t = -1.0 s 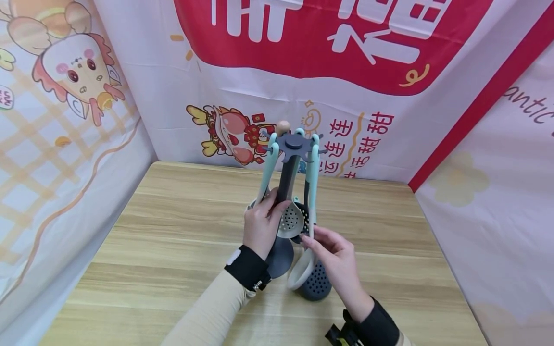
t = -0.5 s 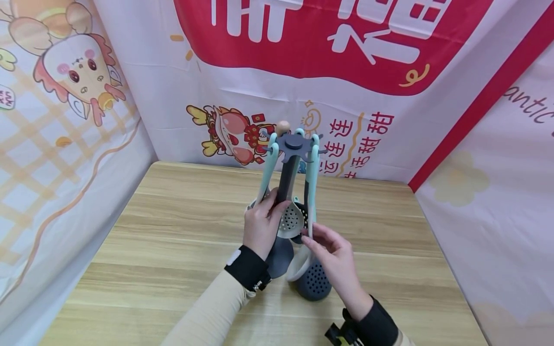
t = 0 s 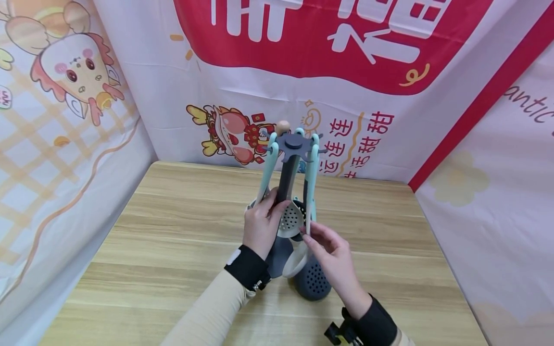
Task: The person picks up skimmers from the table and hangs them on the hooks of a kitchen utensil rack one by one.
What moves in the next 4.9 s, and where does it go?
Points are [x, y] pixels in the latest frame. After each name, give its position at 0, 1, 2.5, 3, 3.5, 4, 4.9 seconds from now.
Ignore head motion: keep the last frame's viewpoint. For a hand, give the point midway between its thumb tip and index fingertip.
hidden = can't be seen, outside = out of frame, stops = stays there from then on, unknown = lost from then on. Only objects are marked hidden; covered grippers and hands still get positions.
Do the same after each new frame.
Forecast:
white skimmer with mint handle: [308, 218] [302, 216] [301, 207] stops
right hand: [301, 228] [296, 226] [311, 230] [315, 235] [315, 240] [316, 244] [314, 252]

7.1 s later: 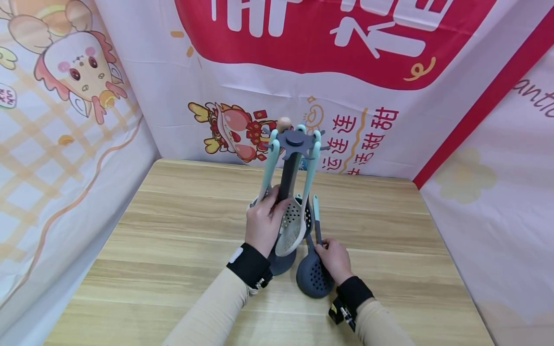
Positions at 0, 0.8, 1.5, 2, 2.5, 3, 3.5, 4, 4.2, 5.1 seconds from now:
dark gray skimmer with mint handle: [319, 236] [319, 236] [325, 238] [328, 238] [327, 237] [328, 235] [328, 234] [327, 235] [327, 233] [331, 231]
right hand: [315, 245] [315, 245] [321, 245] [322, 243] [323, 241] [322, 239] [321, 240] [321, 242] [320, 241] [324, 237]

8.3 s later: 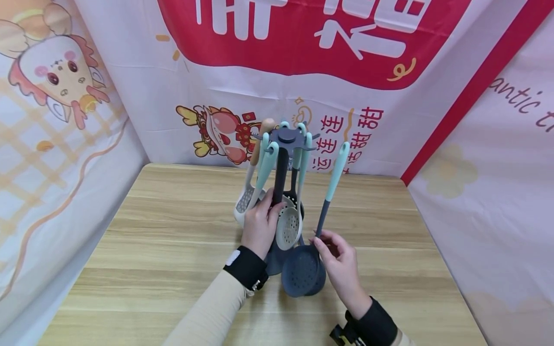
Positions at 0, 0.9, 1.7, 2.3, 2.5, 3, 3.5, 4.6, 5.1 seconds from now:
dark gray skimmer with mint handle: [320, 225] [318, 223] [315, 222] [312, 222] [312, 222] [312, 222] [313, 222] hidden [308, 222]

